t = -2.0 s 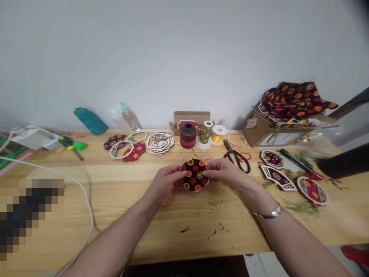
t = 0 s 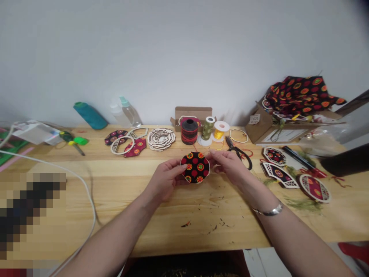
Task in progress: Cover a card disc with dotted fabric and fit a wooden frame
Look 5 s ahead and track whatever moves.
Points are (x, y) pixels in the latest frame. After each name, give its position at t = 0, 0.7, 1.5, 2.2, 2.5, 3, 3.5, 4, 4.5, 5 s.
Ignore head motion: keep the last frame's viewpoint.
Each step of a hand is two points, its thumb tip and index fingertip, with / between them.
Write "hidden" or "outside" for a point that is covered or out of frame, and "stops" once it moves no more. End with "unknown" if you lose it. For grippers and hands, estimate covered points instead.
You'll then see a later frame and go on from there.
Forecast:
black dotted fabric-covered disc: (195, 168) (202, 167) (198, 177) stops
black scissors: (238, 153) (238, 153) (238, 153) (238, 153) (238, 153) (238, 153) (238, 153) (231, 151) (268, 157) (253, 153)
short red cord: hidden hidden hidden hidden hidden hidden hidden hidden (259, 164) (239, 176)
left hand: (191, 165)/(192, 161) (189, 159)/(194, 166) (193, 174)/(190, 174) (184, 166)/(184, 162) (183, 167)/(185, 165) (184, 165)/(187, 160) (181, 160)/(186, 171) (184, 166)/(184, 184) (178, 163)/(181, 177) (186, 167)/(189, 168)
right hand: (208, 150)/(204, 160) (206, 157)/(208, 160) (214, 152)/(211, 151) (209, 155)/(205, 156) (200, 141)/(198, 143) (194, 95)/(192, 100) (209, 114)/(210, 122) (233, 156)/(237, 154) (265, 158)/(261, 159) (248, 151)/(246, 155)

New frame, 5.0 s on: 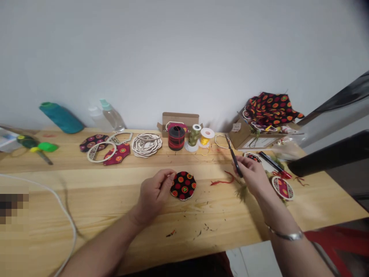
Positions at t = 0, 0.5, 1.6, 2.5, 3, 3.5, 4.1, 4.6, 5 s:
black scissors: (235, 160) (223, 149) stops
short red cord: (223, 181) (223, 181) (235, 166) stops
left hand: (172, 175)/(176, 176) (173, 176)/(176, 175) (170, 172)/(175, 172) (170, 172)/(175, 172) (156, 162)/(159, 177) (178, 182)/(177, 168) (179, 185)/(178, 172) (178, 185)/(178, 173) (181, 185)/(178, 163)
right hand: (231, 158)/(229, 161) (226, 153)/(227, 152) (240, 151)/(237, 151) (219, 140)/(219, 144) (202, 169)/(195, 168) (189, 183)/(187, 178) (189, 186)/(184, 177) (189, 186)/(183, 176) (192, 182)/(188, 170)

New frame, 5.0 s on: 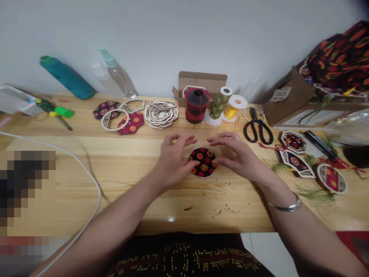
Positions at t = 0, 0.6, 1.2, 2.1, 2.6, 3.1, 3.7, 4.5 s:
left hand: (198, 162)/(196, 137) (195, 174)/(197, 135) (191, 161)/(196, 144) (170, 162)/(180, 133) (176, 161)/(185, 136) (187, 163)/(191, 142) (194, 171)/(199, 155) (199, 174)/(198, 149)
right hand: (213, 160)/(208, 147) (224, 157)/(222, 156) (212, 171)/(204, 145) (199, 207)/(186, 160) (199, 207)/(184, 164) (210, 184)/(203, 141) (206, 193)/(197, 152) (218, 172)/(209, 164)

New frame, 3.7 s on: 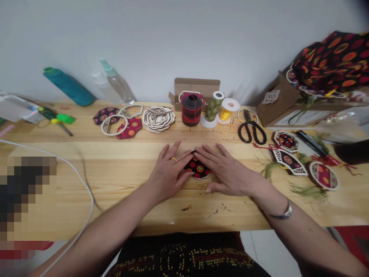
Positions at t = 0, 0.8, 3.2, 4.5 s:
left hand: (191, 172)/(196, 156) (196, 174)/(194, 151) (196, 173)/(192, 146) (195, 172)/(191, 145)
right hand: (203, 193)/(194, 154) (214, 172)/(205, 165) (244, 157)/(232, 142) (212, 159)/(205, 148)

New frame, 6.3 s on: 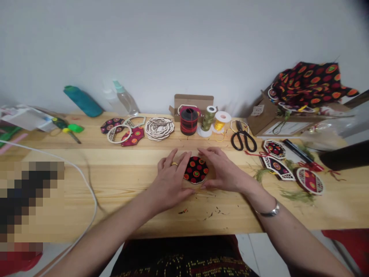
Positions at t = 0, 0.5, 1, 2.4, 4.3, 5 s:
black dotted fabric-covered disc: (195, 169) (196, 169) (195, 167) (186, 154) (178, 155) (172, 151)
translucent white glue bottle: (237, 106) (237, 106) (237, 106) hidden (219, 132) (228, 141)
left hand: (194, 188)/(191, 154) (199, 184)/(194, 149) (198, 179)/(189, 140) (179, 159)/(181, 141) (183, 156)/(183, 149) (176, 151)/(176, 146)
right hand: (203, 185)/(197, 149) (206, 174)/(207, 139) (211, 162)/(212, 136) unknown

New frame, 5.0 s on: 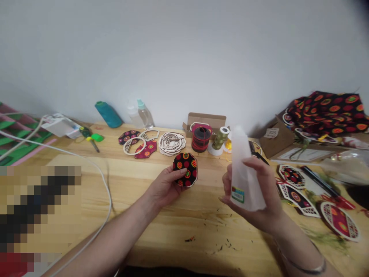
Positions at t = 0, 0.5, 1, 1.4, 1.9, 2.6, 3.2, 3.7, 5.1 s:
translucent white glue bottle: (243, 165) (253, 176) (242, 170) (241, 174) (238, 179) (233, 189) stops

